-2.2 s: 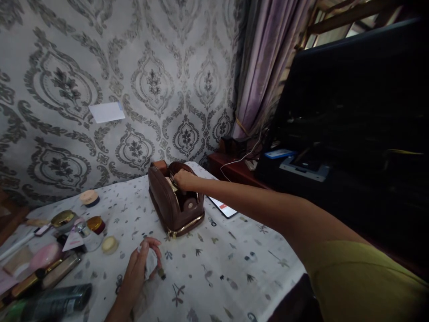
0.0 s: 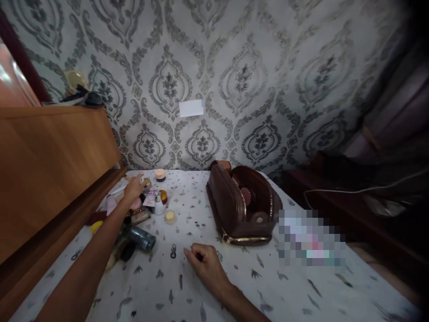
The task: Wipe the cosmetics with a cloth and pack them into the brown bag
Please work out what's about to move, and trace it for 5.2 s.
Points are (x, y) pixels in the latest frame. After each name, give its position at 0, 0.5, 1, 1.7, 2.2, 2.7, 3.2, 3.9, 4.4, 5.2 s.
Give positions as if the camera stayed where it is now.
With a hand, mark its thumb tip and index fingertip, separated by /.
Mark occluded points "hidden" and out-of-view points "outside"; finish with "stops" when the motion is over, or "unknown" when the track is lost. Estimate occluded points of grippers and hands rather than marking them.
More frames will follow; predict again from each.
white cloth: (142, 180) (142, 181) hidden hidden hidden (190, 228) (185, 226) (194, 229) (188, 238) (188, 234)
frosted jar with gold lid: (145, 184) (145, 185) (184, 220) (204, 250) (192, 246) (191, 247) (199, 241) (207, 237) (201, 237) (202, 237)
left hand: (147, 180)/(145, 176) (147, 180)/(143, 179) (183, 222)/(181, 205) (209, 237)/(216, 232) (191, 220)/(192, 213) (190, 220)/(187, 218) (184, 218)/(187, 217) (197, 229)/(199, 223) (190, 220)/(188, 218) (194, 224)/(195, 215)
right hand: (186, 249)/(199, 263) (187, 255)/(200, 267) (210, 224)/(190, 225) (211, 237)/(198, 236) (203, 248)/(191, 238) (187, 265)/(193, 236) (201, 244)/(198, 228) (207, 236)/(207, 228) (211, 230)/(202, 228) (210, 231)/(203, 229)

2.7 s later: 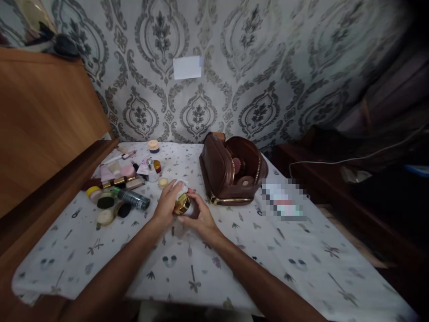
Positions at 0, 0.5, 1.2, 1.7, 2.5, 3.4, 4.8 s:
white cloth: (182, 190) (177, 189) (185, 189) (180, 198) (180, 194) (180, 190) (179, 200)
frosted jar with gold lid: (183, 205) (190, 200) (197, 196) (192, 197) (193, 197) (194, 200) (192, 200)
left hand: (182, 183)/(180, 182) (176, 181)/(180, 181) (188, 189)/(191, 185) (182, 183)/(181, 182) (186, 185)/(187, 179) (186, 188)/(186, 183) (184, 183)/(189, 181)
right hand: (178, 217)/(184, 195) (191, 201)/(189, 189) (198, 194)/(198, 190) (201, 190)/(193, 190) stops

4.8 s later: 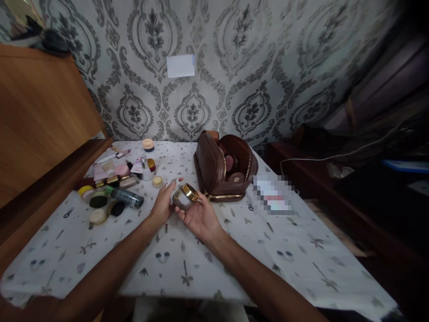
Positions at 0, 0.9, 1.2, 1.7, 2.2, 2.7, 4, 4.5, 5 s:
white cloth: (172, 197) (169, 198) (171, 187) (170, 197) (169, 189) (184, 184) (189, 208) (192, 226) (196, 231)
frosted jar with gold lid: (185, 197) (181, 198) (183, 198) (180, 191) (182, 190) (191, 188) (238, 144) (224, 157) (227, 164)
left hand: (177, 180)/(182, 178) (176, 180)/(182, 181) (176, 181)/(179, 180) (172, 177)/(181, 180) (170, 179)/(176, 173) (183, 194)/(190, 185) (193, 200)/(189, 204) (199, 215)/(195, 213) (203, 221)/(198, 224)
right hand: (194, 189)/(184, 187) (190, 192)/(182, 192) (178, 204)/(182, 195) (190, 192)/(187, 191) (181, 198)/(187, 189) (197, 186)/(192, 187) (236, 152)/(242, 145) (221, 167)/(223, 159) unknown

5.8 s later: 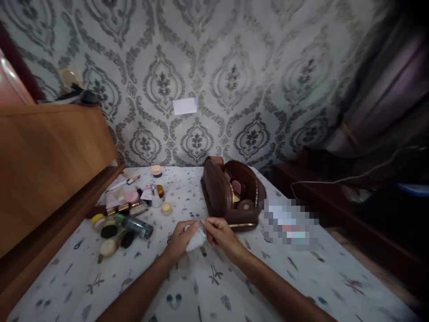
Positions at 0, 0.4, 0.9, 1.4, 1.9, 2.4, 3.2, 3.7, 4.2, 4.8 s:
white cloth: (196, 238) (187, 229) (191, 233) (188, 231) (164, 214) (148, 187) hidden hidden hidden hidden
peach jar with navy lid: (156, 171) (156, 171) (156, 171) (156, 171) (156, 171) (156, 171) (156, 171) (157, 170) (177, 196) (195, 228)
left hand: (199, 222)/(202, 230) (188, 213)/(192, 224) (193, 221)/(192, 230) (195, 220)/(189, 219) (163, 197)/(171, 208) (156, 187)/(152, 179) (158, 168)/(153, 161) (161, 169)/(158, 166) (180, 198)/(175, 186) (192, 230)/(198, 218)
right hand: (199, 218)/(207, 234) (186, 224)/(189, 231) (188, 227)/(191, 231) (187, 226)/(190, 235) (187, 224)/(188, 233) (188, 223)/(188, 233) (191, 220)/(189, 233) (193, 217)/(190, 231) (204, 218)/(193, 211) (188, 233)/(192, 216)

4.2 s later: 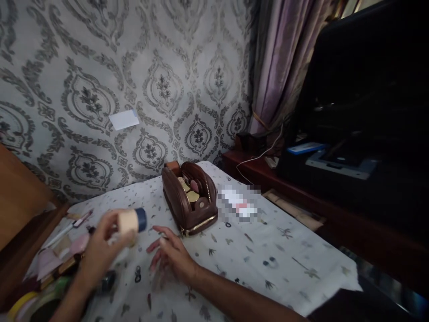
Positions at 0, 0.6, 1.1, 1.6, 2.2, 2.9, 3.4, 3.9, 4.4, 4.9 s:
white cloth: hidden hidden hidden (140, 278) (141, 269) (139, 254) (148, 270) (137, 262) (139, 268) (135, 255)
peach jar with navy lid: (132, 222) (159, 249) (146, 266) (149, 252) (157, 248) (150, 261) (150, 259) (151, 258) (152, 249) (150, 249)
left hand: (130, 226)/(123, 213) (151, 256)/(157, 238) (132, 244)/(148, 238) (144, 256)/(148, 251) (145, 254)/(151, 241) (156, 268)/(145, 241) (150, 270)/(159, 259) (134, 254)/(145, 239) (138, 254)/(141, 237) (145, 258)/(140, 239)
right hand: (158, 238)/(152, 231) (149, 260)/(153, 236) (135, 291)/(141, 250) (141, 269)/(147, 231) (144, 265)/(152, 237) (154, 271)/(148, 251) (153, 271)/(152, 259) (145, 277)/(146, 251) (146, 257)/(151, 233) (149, 250)/(148, 236)

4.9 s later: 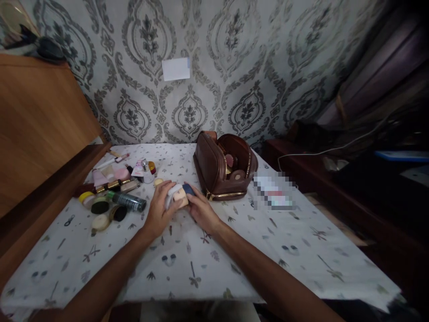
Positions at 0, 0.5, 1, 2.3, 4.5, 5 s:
white cloth: (172, 194) (175, 197) (175, 197) (161, 207) (162, 203) (162, 204)
peach jar with navy lid: (183, 195) (185, 203) (190, 194) (187, 189) (217, 136) (214, 138)
left hand: (180, 199)/(177, 184) (183, 207)/(187, 192) (179, 203)/(180, 207) (172, 210)/(169, 200) (167, 195)/(166, 194) (167, 195)/(166, 195)
right hand: (186, 194)/(183, 185) (189, 190)/(185, 197) (195, 183)/(187, 188) (188, 201)/(183, 179) (220, 146)/(216, 137) (219, 145)/(215, 140)

